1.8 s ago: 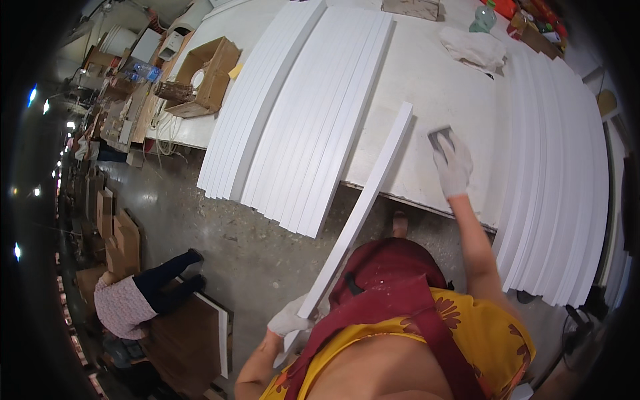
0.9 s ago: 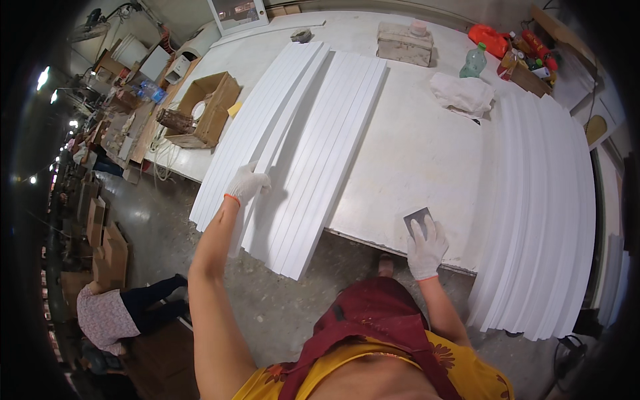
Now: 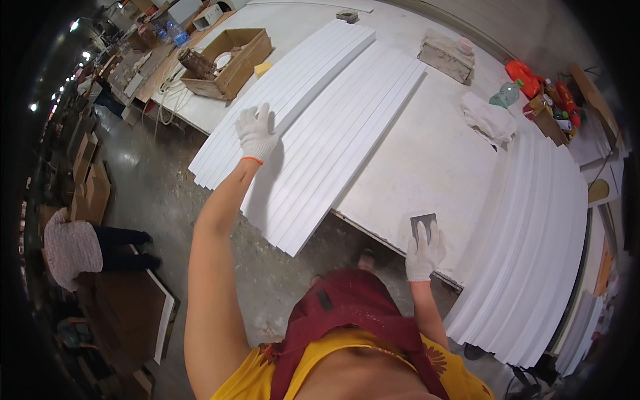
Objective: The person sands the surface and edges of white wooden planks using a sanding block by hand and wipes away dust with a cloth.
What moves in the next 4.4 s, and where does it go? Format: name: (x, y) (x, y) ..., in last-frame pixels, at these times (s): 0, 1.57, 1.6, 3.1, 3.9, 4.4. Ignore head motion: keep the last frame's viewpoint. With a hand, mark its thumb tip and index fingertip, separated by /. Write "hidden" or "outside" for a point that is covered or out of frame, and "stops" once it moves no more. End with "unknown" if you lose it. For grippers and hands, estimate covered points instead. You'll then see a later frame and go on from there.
gray sanding block: (424, 228) (496, 180) stops
small metal scraper blade: (494, 148) (494, 148) (494, 148) (464, 144) (436, 301) (453, 340)
left hand: (272, 131)/(267, 105) (362, 272)/(366, 262) (364, 271)/(367, 261) (373, 275)/(374, 267) (385, 298)/(392, 294) (450, 321)/(447, 319)
right hand: (413, 241)/(421, 224) (484, 185)/(496, 177) (485, 183)/(497, 177) (470, 144)/(469, 144) (425, 308)/(424, 298) (444, 342)/(444, 334)

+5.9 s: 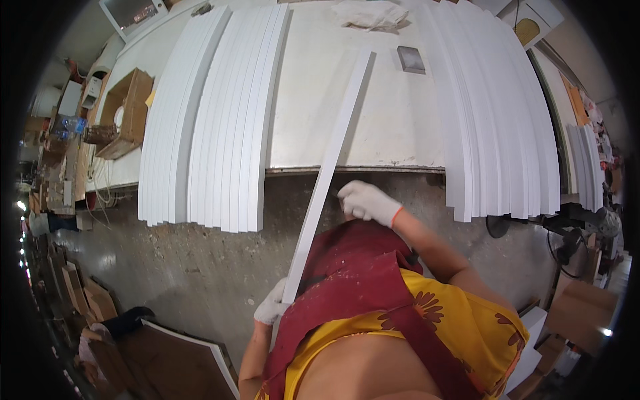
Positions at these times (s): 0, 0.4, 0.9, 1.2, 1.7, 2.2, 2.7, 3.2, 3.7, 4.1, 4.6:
small metal scraper blade: (341, 199) (364, 153) (364, 74) (363, 44) (364, 43) (357, 74) (312, 244) (332, 153) (316, 209) (328, 200) (343, 189)
white wooden plank with holes: (329, 165) (326, 167) (332, 153) (334, 154) (339, 157) (334, 175) (326, 177) (333, 158) (332, 152) (328, 161) (331, 155)
left hand: (298, 306)/(298, 281) (294, 298)/(299, 277) (294, 299)/(298, 282) (294, 299)/(300, 290) (296, 307)/(303, 296) (298, 305)/(305, 289) (300, 298)/(305, 277) (301, 239)/(316, 232) (305, 234)/(318, 226) (305, 233)/(316, 226) (311, 253)/(319, 238)
right hand: (343, 205)/(343, 207) (367, 145)/(357, 147) (324, 172)/(322, 170) (366, 50)/(369, 47) (367, 46)/(365, 41) (360, 77)/(355, 71) (321, 243)/(319, 244) (333, 156)/(331, 151) (321, 215)/(322, 212) (315, 274)/(305, 273) (349, 197)/(347, 188)

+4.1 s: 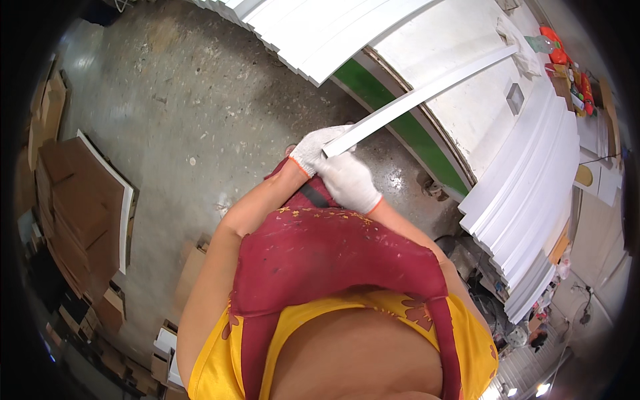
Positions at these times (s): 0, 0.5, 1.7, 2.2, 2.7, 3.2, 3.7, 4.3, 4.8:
small metal scraper blade: (404, 119) (419, 123) (504, 54) (487, 51) (494, 46) (374, 116) (420, 81) (396, 97) (374, 104)
white wooden plank with holes: (425, 93) (434, 92) (405, 98) (403, 98) (401, 99) (406, 97) (424, 89) stops
left hand: (345, 127)/(359, 129) (347, 149)/(356, 141) (276, 162)/(292, 172) (276, 165)/(290, 168) (277, 164)/(295, 165) (285, 157)/(302, 162) (316, 126)/(346, 128) (305, 119)/(352, 119) (305, 118)/(352, 117)
right hand: (327, 171)/(320, 163) (417, 133)/(421, 126) (506, 53)/(507, 52) (494, 57)/(492, 51) (497, 52)/(496, 48) (390, 123)/(381, 118) (423, 86)/(421, 81) (396, 104)/(396, 95) (377, 113)/(373, 104)

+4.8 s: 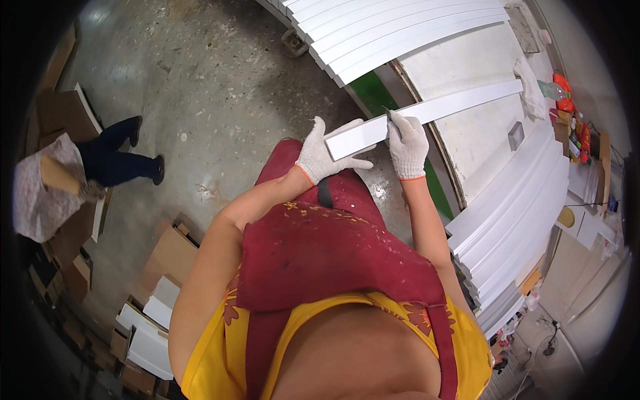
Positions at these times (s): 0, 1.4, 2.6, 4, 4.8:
small metal scraper blade: (389, 116) (354, 141) (353, 151) (507, 82) (509, 88)
white wooden plank with holes: (435, 109) (434, 107) (436, 106) (396, 112) (394, 110)
left hand: (316, 115)/(363, 124) (314, 113)/(358, 120) (326, 116)/(356, 123) (260, 162)/(262, 170) (258, 155)/(261, 165)
right hand: (390, 125)/(388, 116) (359, 148)/(353, 138) (362, 163)/(351, 156) (508, 86)/(508, 83) (508, 94)/(510, 88)

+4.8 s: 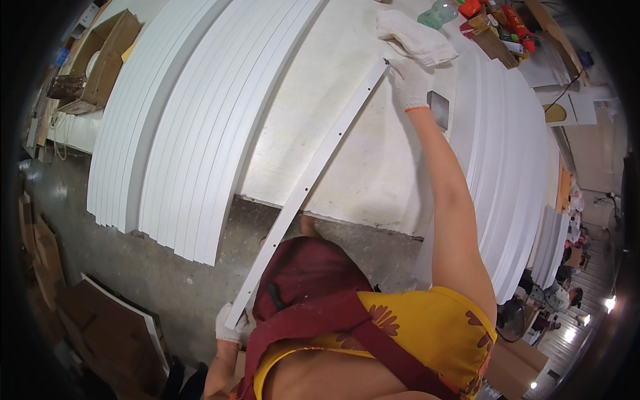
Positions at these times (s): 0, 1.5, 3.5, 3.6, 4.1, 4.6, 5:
small metal scraper blade: (388, 63) (309, 184) (334, 138) (321, 163) (295, 204) (276, 238) (319, 160)
white wooden plank with holes: (306, 182) (305, 183) (299, 193) (300, 192) (299, 195) (300, 197) (308, 188)
left hand: (227, 304)/(233, 310) (230, 300)/(238, 305) (236, 293)/(248, 299) (237, 293)/(248, 300) (237, 293)/(248, 301) (237, 292)/(249, 301) (251, 283)/(260, 286)
right hand: (392, 70)/(390, 62) (316, 188)/(304, 183) (335, 152)/(334, 138) (330, 168)/(328, 154) (309, 202)/(301, 189) (290, 238)/(278, 229) (322, 177)/(320, 163)

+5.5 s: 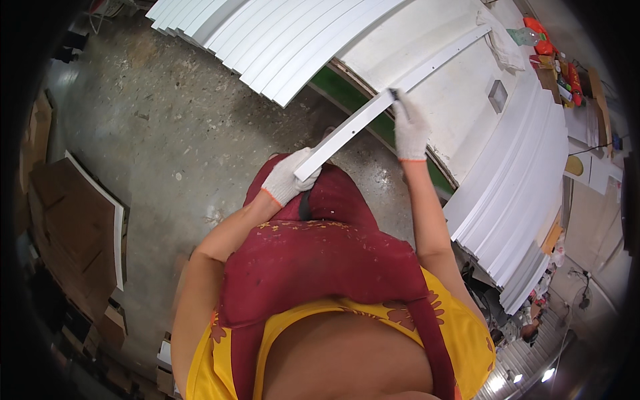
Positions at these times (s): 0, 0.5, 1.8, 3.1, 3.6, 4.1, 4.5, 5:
small metal scraper blade: (394, 95) (343, 138) (394, 134) (477, 35) (460, 32) (460, 33) (455, 32) (469, 31)
white wooden plank with holes: (398, 89) (404, 87) (400, 92) (369, 95) (363, 97) stops
left hand: (304, 149)/(313, 163) (315, 141)/(322, 151) (331, 152)/(336, 138) (244, 180)/(265, 195) (240, 184)/(261, 198) (247, 185)/(264, 195) (247, 188)/(264, 196) (238, 188)/(260, 196)
right hand: (389, 108)/(388, 95) (349, 148)/(346, 135) (391, 146)/(388, 138) (476, 38)/(477, 36) (466, 40)/(462, 34) (466, 40)/(462, 33) (464, 41)/(458, 32) (473, 38)/(466, 29)

